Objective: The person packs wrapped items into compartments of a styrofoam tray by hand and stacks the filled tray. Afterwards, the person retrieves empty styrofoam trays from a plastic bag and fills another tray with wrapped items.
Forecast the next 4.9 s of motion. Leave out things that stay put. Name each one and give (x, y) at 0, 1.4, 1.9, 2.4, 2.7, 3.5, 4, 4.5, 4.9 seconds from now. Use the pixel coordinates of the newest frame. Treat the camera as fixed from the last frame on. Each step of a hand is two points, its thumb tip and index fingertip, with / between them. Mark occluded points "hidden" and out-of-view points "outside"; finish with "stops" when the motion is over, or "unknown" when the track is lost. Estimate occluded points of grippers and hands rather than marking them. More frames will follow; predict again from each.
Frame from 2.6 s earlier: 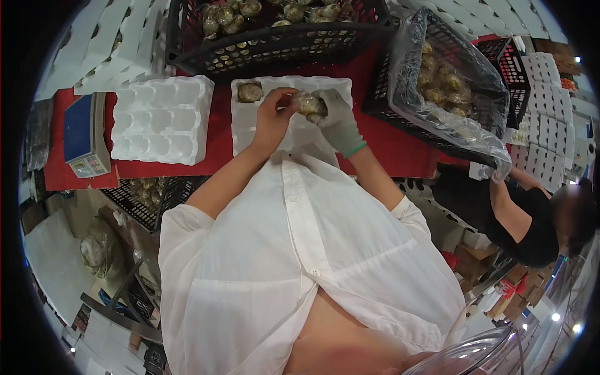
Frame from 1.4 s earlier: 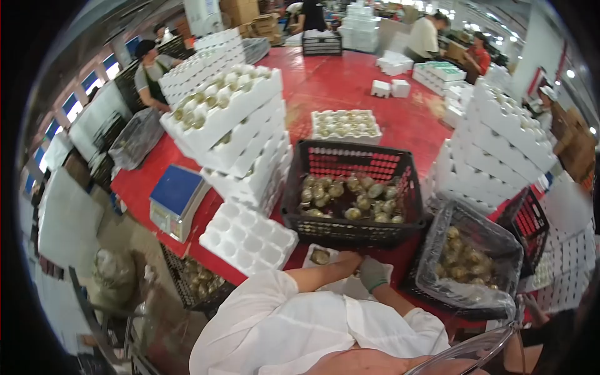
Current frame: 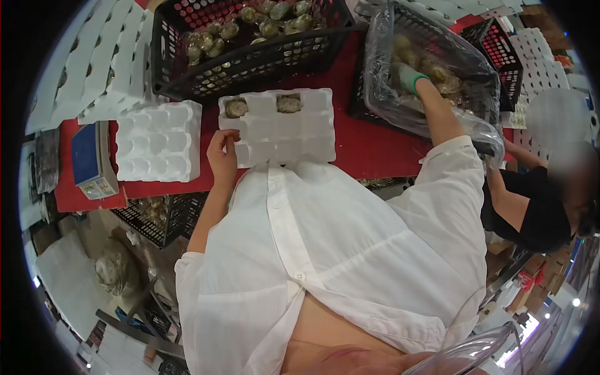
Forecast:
plastic-wrapped greenish egg: hidden (334, 109) (320, 132) (248, 125) (230, 113) (250, 120) (255, 105) stops
left hand: (231, 137)/(235, 133) (326, 115)/(316, 97) (309, 131)/(288, 122) (233, 88)/(234, 93) (215, 98)/(227, 101) (243, 123)/(241, 117) (246, 108)/(245, 105) (250, 105)/(250, 98) (251, 105)/(254, 102)
right hand: (389, 83)/(390, 84) (327, 135)/(325, 94) (317, 151)/(319, 112) (253, 138)/(255, 110) (231, 131)/(238, 101) (250, 133)/(256, 115) (260, 111)/(263, 101) stops

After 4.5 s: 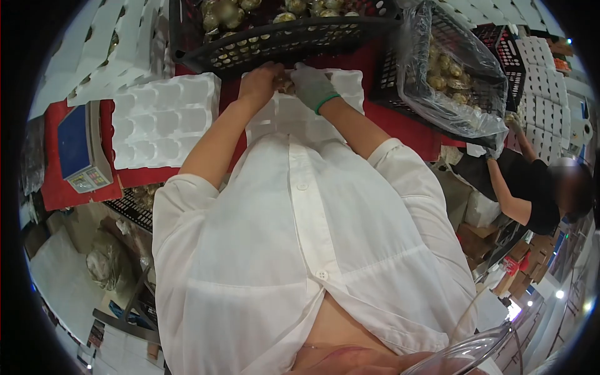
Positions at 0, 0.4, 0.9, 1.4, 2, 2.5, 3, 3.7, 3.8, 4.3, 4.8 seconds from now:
plastic-wrapped greenish egg: hidden hidden hidden hidden hidden hidden hidden (447, 92) (431, 95) (384, 97) (356, 120)
left hand: (280, 83)/(280, 76) (280, 83)/(284, 80) (286, 85)/(288, 77) (281, 80)/(287, 63) (266, 83)/(269, 79) (280, 88)/(284, 81) (304, 98)/(308, 93) (427, 108)/(438, 70) (427, 102)/(430, 73) (373, 74)/(375, 73) (366, 87)/(362, 95)
right hand: (286, 90)/(290, 81) (289, 91)/(290, 83) (292, 89)/(295, 84) (443, 54)/(441, 44) (425, 90)/(424, 86) (453, 81)/(450, 75) (439, 91)/(438, 90) (476, 101)/(478, 97) (464, 99)/(465, 95) (380, 119)/(384, 89) (367, 138)/(354, 107)

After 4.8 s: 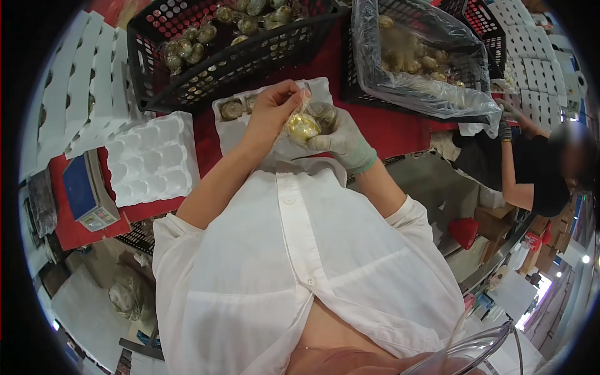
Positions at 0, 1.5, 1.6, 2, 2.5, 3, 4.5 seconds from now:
plastic-wrapped greenish egg: (303, 128) (312, 97) (313, 98) (308, 96) (310, 95) (314, 83) (314, 83)
left hand: (303, 92)/(303, 101) (303, 95)/(304, 89) (302, 95)/(303, 88) (306, 109)/(308, 96) (251, 132)/(249, 105) (252, 132)/(240, 106) (249, 128)/(238, 108)
right hand: (309, 144)/(296, 115) (315, 97)/(316, 86) (317, 98)/(316, 89) (315, 96)/(318, 89) (308, 95)/(309, 87) (280, 23)/(273, 19) (398, 56)/(401, 56)

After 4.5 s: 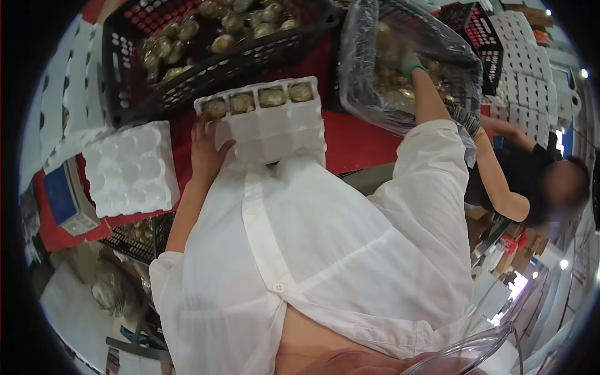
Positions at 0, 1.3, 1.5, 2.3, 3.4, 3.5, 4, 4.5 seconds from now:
plastic-wrapped greenish egg: hidden (262, 140) (257, 146) (248, 179) (225, 140) (219, 138) (215, 139) (214, 136)
left hand: (229, 140)/(218, 118) (250, 159)/(240, 132) (240, 153)/(237, 146) (232, 160)/(231, 156) (207, 151)/(211, 150) (207, 148)/(207, 148) (206, 143)/(202, 138) (212, 141)/(207, 139)
right hand: (390, 64)/(393, 64) (261, 153)/(261, 115) (258, 156)/(259, 127) (249, 196)/(248, 166) (220, 149)/(223, 130) (215, 148)/(219, 129) (228, 138)/(223, 130) (220, 137)/(223, 133)

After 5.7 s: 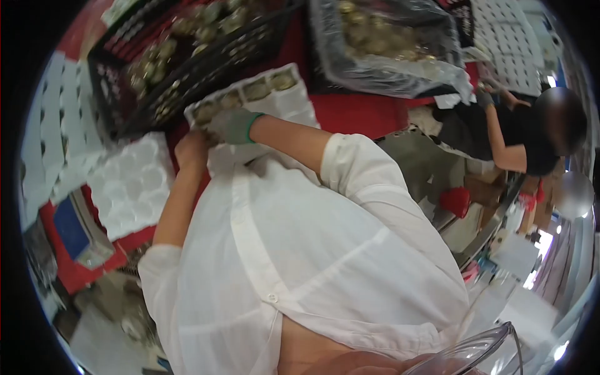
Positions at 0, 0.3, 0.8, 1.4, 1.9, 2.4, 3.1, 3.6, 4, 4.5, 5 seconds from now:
plastic-wrapped yellowish egg: hidden hidden hidden hidden (326, 68) (293, 119) (287, 145) (271, 113) (263, 113) stops
left hand: (208, 142)/(204, 139) (208, 143)/(202, 141) (205, 142)/(203, 138) (194, 145)/(193, 140) (300, 98)/(291, 72) (266, 97)/(271, 103) (278, 128)/(287, 128) (257, 118)/(259, 118) (255, 119)/(249, 113) (262, 116)/(257, 108) (261, 110)/(259, 101)
right hand: (214, 135)/(213, 131) (369, 23)/(370, 17) (374, 46)/(370, 38) (389, 33)/(394, 24) (332, 80)/(328, 54) (295, 134)/(286, 105) (290, 160)/(282, 126) (270, 124)/(277, 102) (264, 121)/(268, 105) (267, 113)/(267, 109) (267, 111)/(269, 107)

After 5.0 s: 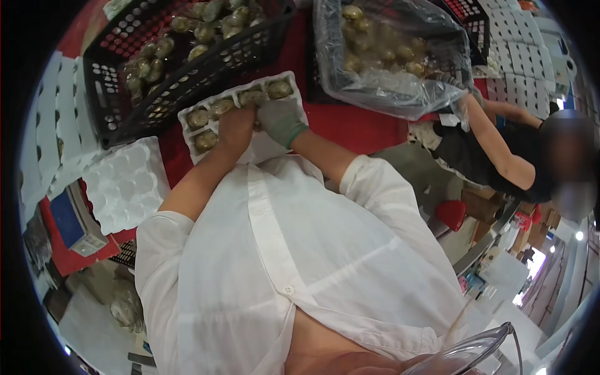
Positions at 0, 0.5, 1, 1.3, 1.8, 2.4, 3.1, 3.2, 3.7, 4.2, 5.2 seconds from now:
plastic-wrapped greenish egg: hidden hidden hidden hidden (392, 35) (255, 146) (241, 168) (241, 168) (236, 160) (241, 165) (235, 154)
left hand: (254, 120)/(253, 110) (250, 122)/(251, 113) (197, 160)/(196, 155) (195, 167)/(194, 163) (210, 153)/(204, 142) (262, 162)/(249, 130) (232, 139)/(241, 147) (231, 140)/(242, 147) (210, 144)/(213, 147) (235, 146)/(240, 151) (229, 171)/(226, 162)
right hand: (260, 121)/(262, 117) (328, 60)/(324, 51) (367, 56)/(369, 51) (367, 59)/(369, 52) (410, 26)/(405, 19) (260, 147)/(248, 119) (254, 175)/(233, 133) (255, 178)/(232, 140) (243, 170)/(241, 147) (245, 184)/(239, 131) (240, 161)/(234, 148)

